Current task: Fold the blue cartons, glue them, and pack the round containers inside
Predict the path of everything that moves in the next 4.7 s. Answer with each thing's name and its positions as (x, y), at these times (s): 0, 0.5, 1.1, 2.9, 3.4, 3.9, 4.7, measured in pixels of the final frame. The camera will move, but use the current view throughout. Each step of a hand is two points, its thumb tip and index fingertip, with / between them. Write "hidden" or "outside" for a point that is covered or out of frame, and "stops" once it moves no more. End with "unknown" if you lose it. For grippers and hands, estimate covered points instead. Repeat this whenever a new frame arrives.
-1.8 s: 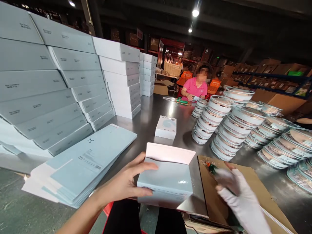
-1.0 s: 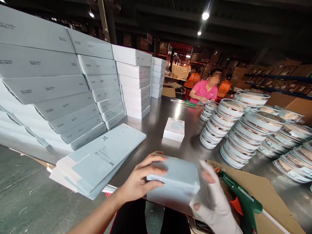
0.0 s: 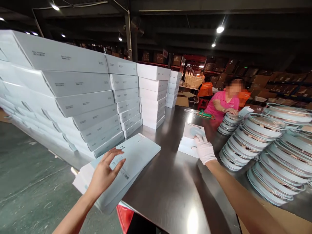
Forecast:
light blue carton: (124, 166) (128, 159) outside outside outside outside outside
left hand: (125, 156)/(123, 152) (125, 145)/(113, 142) outside/(171, 211) outside outside outside/(184, 232) outside
right hand: (193, 145)/(193, 138) (198, 172)/(197, 162) outside outside unknown

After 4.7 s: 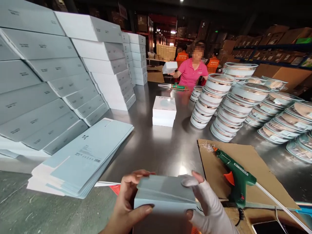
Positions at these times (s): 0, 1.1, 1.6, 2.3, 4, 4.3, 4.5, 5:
green hot glue gun: (236, 174) (236, 174) (236, 174) (236, 174) hidden (212, 169) (218, 168) (233, 168)
light blue carton: (165, 203) (144, 167) (150, 158) (165, 169) (167, 161) (172, 162) (172, 164) (166, 166)
round clear container with blue trim: (219, 83) (219, 83) (240, 67) (160, 165) hidden hidden hidden hidden
left hand: (148, 202)/(141, 183) (131, 169)/(134, 152) (135, 164)/(143, 145) (145, 187)/(144, 148) (168, 168)/(167, 152) (169, 171)/(167, 154) (164, 170)/(164, 152) (151, 176)/(156, 158)
right hand: (183, 213)/(189, 173) (233, 92)/(224, 90) (254, 65)/(242, 69) (201, 168)/(196, 146) unknown

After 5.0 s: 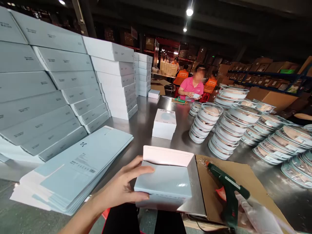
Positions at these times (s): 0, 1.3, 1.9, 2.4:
light blue carton: (165, 181) (171, 164) (167, 104) (165, 111)
light blue carton: (83, 164) (83, 164) (83, 164) (88, 158)
left hand: (149, 192)/(154, 172) (140, 162)/(139, 148) (135, 122)/(129, 112) (93, 135)/(87, 137)

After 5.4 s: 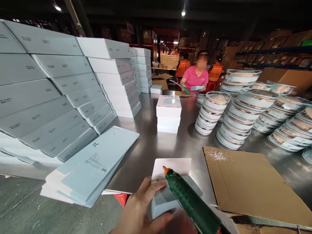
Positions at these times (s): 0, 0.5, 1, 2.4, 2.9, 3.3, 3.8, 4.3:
light blue carton: (173, 192) (173, 197) (170, 205) hidden (158, 170) (173, 179) (166, 171) (169, 172)
round clear container with blue trim: (216, 101) (216, 101) (216, 101) (216, 101) (225, 95) (222, 134) (167, 166) hidden
left hand: (164, 211)/(167, 186) (159, 209)/(162, 187) (156, 225)/(160, 197) unknown

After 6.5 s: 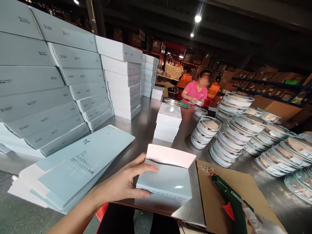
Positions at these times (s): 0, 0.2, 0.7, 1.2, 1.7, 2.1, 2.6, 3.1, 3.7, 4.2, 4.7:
green hot glue gun: (233, 200) (236, 202) (236, 202) (236, 202) (236, 202) (236, 202) (236, 202) (236, 202) (236, 202) (236, 202) (238, 207)
light blue carton: (166, 181) (164, 180) (163, 182) (178, 167) (172, 105) stops
light blue carton: (85, 161) (85, 161) (85, 161) (85, 161) (85, 161) (91, 159) (133, 186) (158, 225) (168, 176) (163, 182) (173, 226)
left hand: (147, 192)/(157, 172) (149, 193)/(157, 173) (150, 189)/(158, 186) (140, 165)/(139, 147) (101, 156)/(105, 156) (95, 132)/(87, 132) (108, 175)/(95, 175) outside/(155, 212) (135, 169)/(143, 148) (151, 201)/(154, 171) outside/(169, 218)
right hand: (237, 195)/(234, 186) (202, 195)/(212, 159) (182, 198)/(175, 190) (183, 188)/(195, 160) (172, 113)/(173, 102) (170, 132)/(173, 120) (173, 186)/(176, 176) (185, 209)/(182, 192) (196, 177)/(197, 149) (209, 183)/(221, 158) (226, 214)/(241, 222)

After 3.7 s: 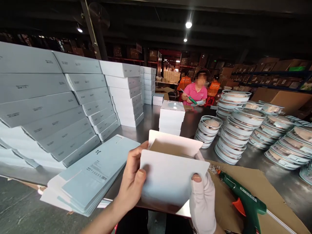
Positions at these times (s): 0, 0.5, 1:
green hot glue gun: (245, 198) (245, 198) (247, 204)
light blue carton: (172, 174) (168, 180) (182, 224)
left hand: (141, 167)/(147, 150) (156, 193)/(157, 169) outside/(176, 213)
right hand: (193, 171)/(194, 147) (207, 176)/(216, 153) (236, 212)/(253, 220)

